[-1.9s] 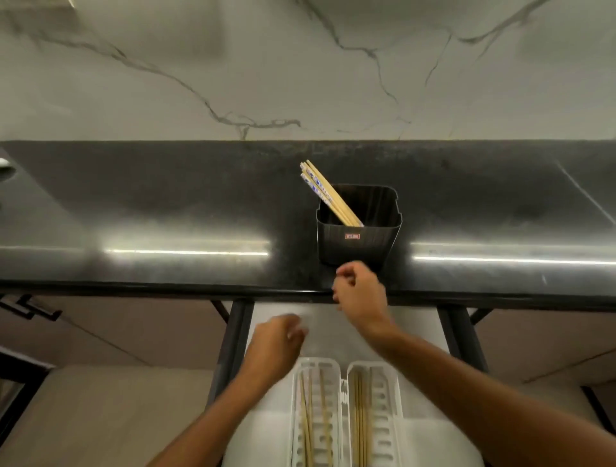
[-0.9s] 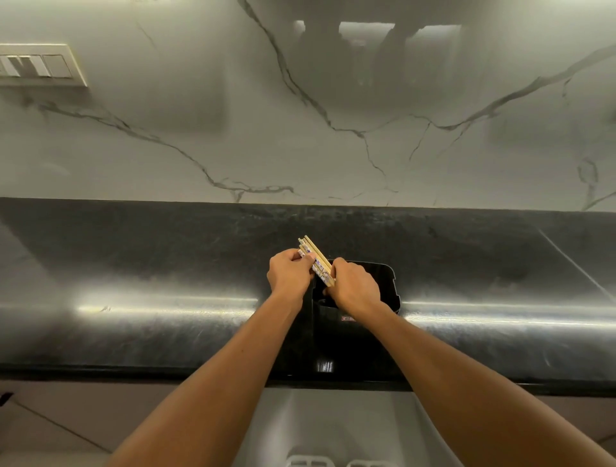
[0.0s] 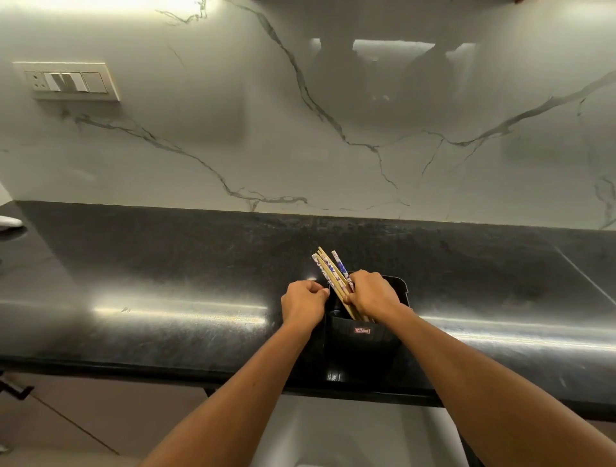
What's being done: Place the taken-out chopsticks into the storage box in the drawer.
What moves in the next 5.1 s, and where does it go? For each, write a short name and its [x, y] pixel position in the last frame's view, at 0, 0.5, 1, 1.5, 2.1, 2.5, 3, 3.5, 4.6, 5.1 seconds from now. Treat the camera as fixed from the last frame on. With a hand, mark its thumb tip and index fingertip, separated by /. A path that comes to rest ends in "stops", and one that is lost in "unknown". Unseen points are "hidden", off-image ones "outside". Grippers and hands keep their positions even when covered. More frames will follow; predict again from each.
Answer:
bunch of wooden chopsticks with blue patterned ends: [339, 282] [337, 279] [338, 278] [375, 255] [402, 289] [381, 300] [345, 280] [375, 286] [337, 256] [358, 249]
left hand: [328, 289]/[331, 293] [327, 288]/[331, 291] [328, 288]/[332, 290] [326, 284]/[328, 287] [406, 318]/[420, 324] [389, 328]/[402, 334] [360, 308]/[374, 312] [383, 320]/[394, 323] [355, 280]/[367, 281] [367, 277]/[378, 277]
right hand: [342, 291]/[348, 284] [343, 299]/[348, 288] [345, 299]/[348, 287] [365, 253]/[364, 251] [390, 270]/[382, 270] [407, 286]/[393, 261] [413, 277]/[413, 257] [378, 293]/[378, 292] [424, 234]/[428, 234] [367, 303]/[370, 307]

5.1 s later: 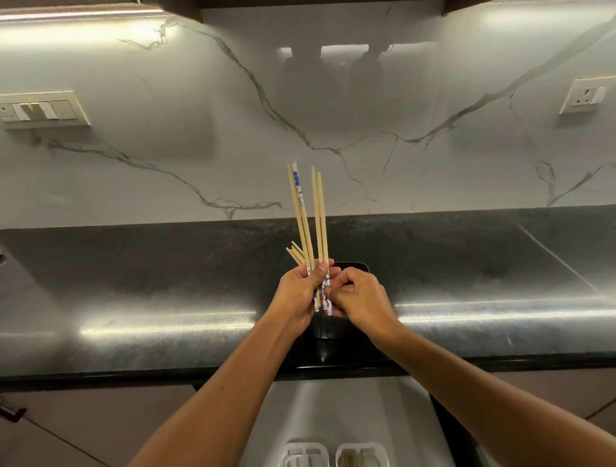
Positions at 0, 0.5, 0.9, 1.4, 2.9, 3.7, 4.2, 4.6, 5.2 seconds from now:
bunch of wooden chopsticks with blue patterned ends: [314, 241] [338, 265] [340, 263] [310, 237] [416, 277] [417, 295] [335, 430] outside outside
left hand: [325, 264]/[335, 264] [339, 297]/[347, 298] [331, 302]/[340, 303] [320, 254]/[332, 252] [412, 301]/[414, 314] [407, 325]/[409, 331] outside outside outside
right hand: [326, 286]/[328, 289] [342, 193]/[338, 194] [357, 176]/[356, 180] [354, 252]/[352, 251] [407, 259]/[398, 266] [409, 294]/[402, 299] [322, 418]/[319, 424] outside outside

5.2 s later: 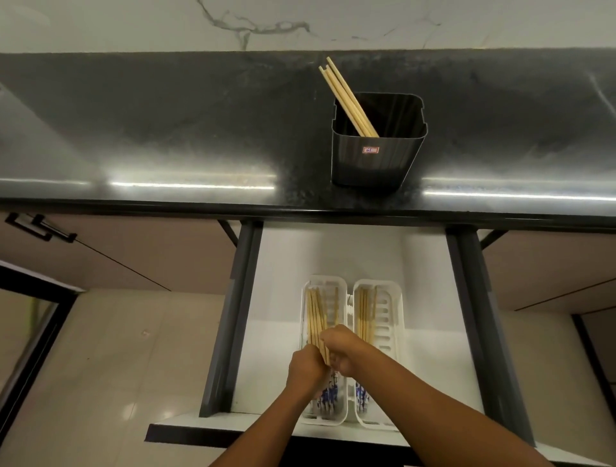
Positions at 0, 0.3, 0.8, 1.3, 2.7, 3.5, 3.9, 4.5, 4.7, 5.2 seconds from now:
bunch of wooden chopsticks with blue patterned ends: [321, 349] [333, 301] stops
bunch of wooden chopsticks with blue patterned ends: [350, 101] [350, 101] [350, 101] [350, 101] [385, 18] [311, 42] [318, 49] [359, 44] [365, 53] [375, 52]
left hand: [326, 360]/[324, 363] [322, 302]/[329, 312] [319, 130]/[330, 139] [327, 75]/[333, 93] [382, 64]/[385, 65] [321, 74]/[326, 67] [327, 81]/[330, 75] [359, 74]/[364, 73] [366, 78]/[370, 78] [374, 83]/[374, 92]
right hand: [328, 343]/[315, 344] [329, 296]/[325, 300] [373, 122]/[363, 127] [378, 96]/[371, 90] [372, 31]/[373, 36] [351, 136]/[360, 132] [355, 119]/[364, 121] [364, 37]/[366, 49] [365, 42]/[363, 53] [365, 43]/[362, 54]

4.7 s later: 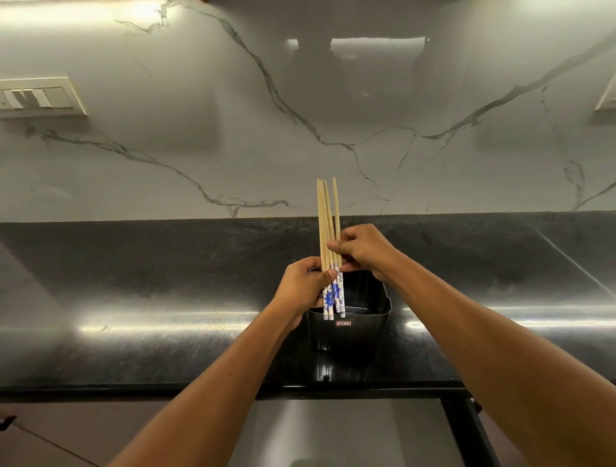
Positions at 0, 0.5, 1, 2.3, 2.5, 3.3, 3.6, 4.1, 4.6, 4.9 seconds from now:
bunch of wooden chopsticks with blue patterned ends: [330, 250] [338, 252] [382, 256] [437, 305] [435, 305] outside outside outside outside outside
left hand: [333, 270]/[337, 268] [340, 275]/[341, 281] [385, 284]/[382, 300] [434, 341]/[436, 346] [426, 341]/[429, 343] outside outside outside outside outside
right hand: [329, 243]/[329, 247] [329, 246]/[328, 251] [376, 254]/[368, 259] [426, 309]/[423, 306] [425, 312]/[421, 309] outside outside outside outside outside

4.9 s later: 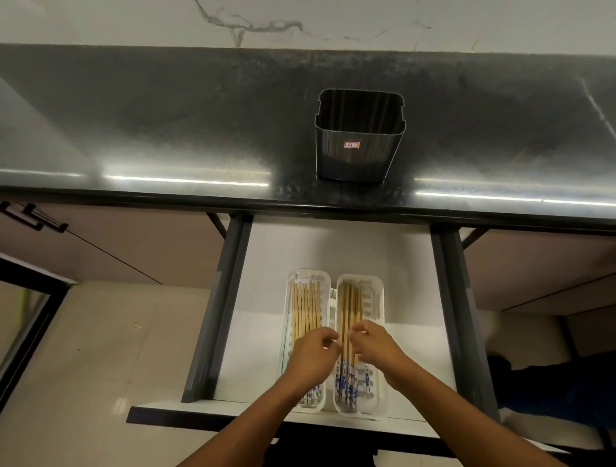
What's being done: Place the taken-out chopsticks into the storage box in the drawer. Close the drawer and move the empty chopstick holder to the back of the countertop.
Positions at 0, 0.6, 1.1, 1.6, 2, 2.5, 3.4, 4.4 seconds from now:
kitchen drawer with white interior: [335, 325] [335, 325] [335, 322] [339, 289] [343, 259] [343, 243] [340, 231] [340, 231]
left hand: [341, 335]/[340, 329] [321, 404]/[312, 405] [324, 435]/[323, 383] [329, 347]/[321, 311] [330, 271]/[309, 218] [299, 228]/[306, 191] [300, 216]/[307, 189] [308, 116]/[325, 121]
right hand: [350, 333]/[346, 334] [348, 448]/[342, 420] [344, 434]/[342, 414] [346, 349]/[348, 337] [353, 280]/[361, 250] [378, 237]/[396, 195] [388, 219]/[395, 194] [402, 115]/[390, 127]

